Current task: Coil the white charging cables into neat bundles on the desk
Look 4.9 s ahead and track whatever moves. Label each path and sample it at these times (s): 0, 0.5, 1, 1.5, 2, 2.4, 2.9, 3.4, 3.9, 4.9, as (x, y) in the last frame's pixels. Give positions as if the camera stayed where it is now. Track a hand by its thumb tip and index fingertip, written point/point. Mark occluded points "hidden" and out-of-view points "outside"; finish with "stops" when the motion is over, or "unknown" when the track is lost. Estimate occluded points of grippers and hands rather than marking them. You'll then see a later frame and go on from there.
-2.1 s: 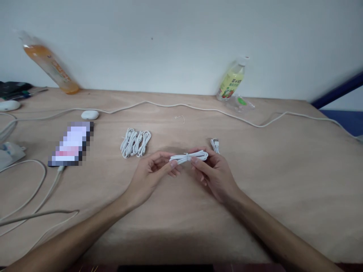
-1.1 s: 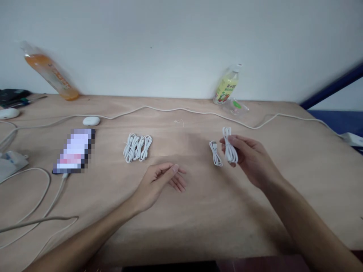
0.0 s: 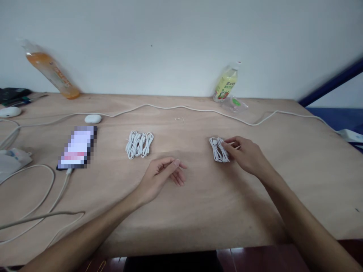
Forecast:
coiled white charging cable: (147, 144) (147, 144) (147, 144) (149, 141) (157, 147) (172, 156) (170, 152) (171, 155) stops
left hand: (183, 160)/(186, 171) (184, 159)/(185, 170) (181, 164)/(185, 172) (153, 147)/(151, 145) (155, 149)/(157, 147) (168, 160)/(172, 151) (176, 156)/(171, 152) (175, 153)/(168, 148) (178, 156)/(178, 150) (179, 158)/(178, 152)
right hand: (220, 143)/(221, 146) (222, 145)/(219, 146) (211, 140)/(209, 143) (177, 159)/(175, 164) (175, 161)/(174, 163) (176, 159)/(174, 161) (174, 160)/(170, 160) (175, 160)/(172, 161) (175, 160)/(173, 159) (173, 160)/(175, 160)

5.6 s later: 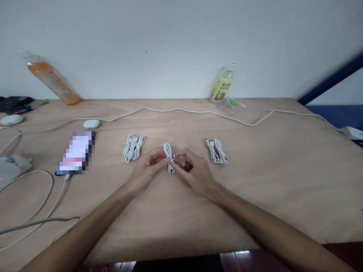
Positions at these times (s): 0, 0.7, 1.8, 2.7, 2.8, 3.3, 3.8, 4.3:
left hand: (175, 160)/(174, 159) (174, 159)/(176, 156) (176, 161)/(175, 156) (176, 161)/(175, 156) (174, 159)/(173, 150) (171, 157)/(173, 147) (172, 159)/(171, 148) (174, 160)/(167, 147)
right hand: (172, 163)/(173, 161) (175, 161)/(176, 161) (177, 158)/(176, 163) (175, 157)/(179, 166) (176, 157)/(178, 165) (173, 160)/(176, 159) (173, 160)/(177, 162) (174, 162)/(182, 166)

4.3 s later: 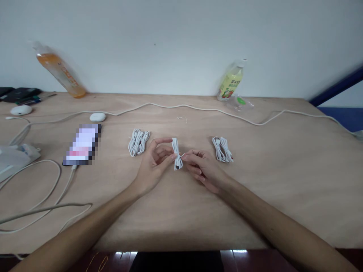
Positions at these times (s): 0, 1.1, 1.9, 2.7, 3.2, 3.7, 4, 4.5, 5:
coiled white charging cable: (177, 154) (176, 153) (177, 155) (167, 157) (169, 152) stops
thin white twist tie: (181, 155) (178, 154) (183, 156) (178, 154) (185, 147) (180, 157) stops
left hand: (180, 155)/(172, 142) (179, 154)/(170, 144) (180, 156)/(174, 142) (169, 148)/(180, 153) (177, 157)/(175, 139) (178, 157)/(179, 160) (178, 157)/(178, 159) (173, 155)/(178, 156) (175, 155)/(177, 157)
right hand: (180, 157)/(187, 162) (181, 157)/(179, 164) (182, 153)/(188, 159) (182, 151)/(188, 156) (190, 148)/(192, 153) (181, 158)/(182, 160) (182, 157)/(179, 159) (182, 154)/(181, 159) (183, 156)/(178, 159)

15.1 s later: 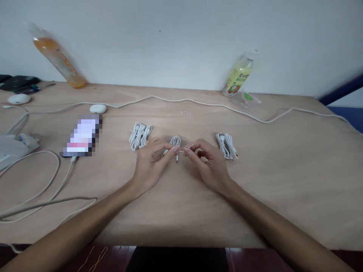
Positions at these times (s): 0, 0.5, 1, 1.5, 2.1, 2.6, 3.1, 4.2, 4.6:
left hand: (179, 147)/(181, 155) (178, 151)/(179, 157) (177, 149)/(178, 156) (177, 149)/(178, 152) (185, 148)/(179, 156) (179, 151)/(178, 151) (179, 151)/(179, 156) (171, 145)/(173, 144) (170, 146)/(172, 146)
right hand: (184, 149)/(183, 154) (183, 149)/(183, 157) (183, 150)/(182, 158) (185, 146)/(184, 155) (183, 148)/(184, 159) (182, 151)/(187, 161) (184, 149)/(183, 156) (193, 144)/(192, 149) (193, 142)/(190, 146)

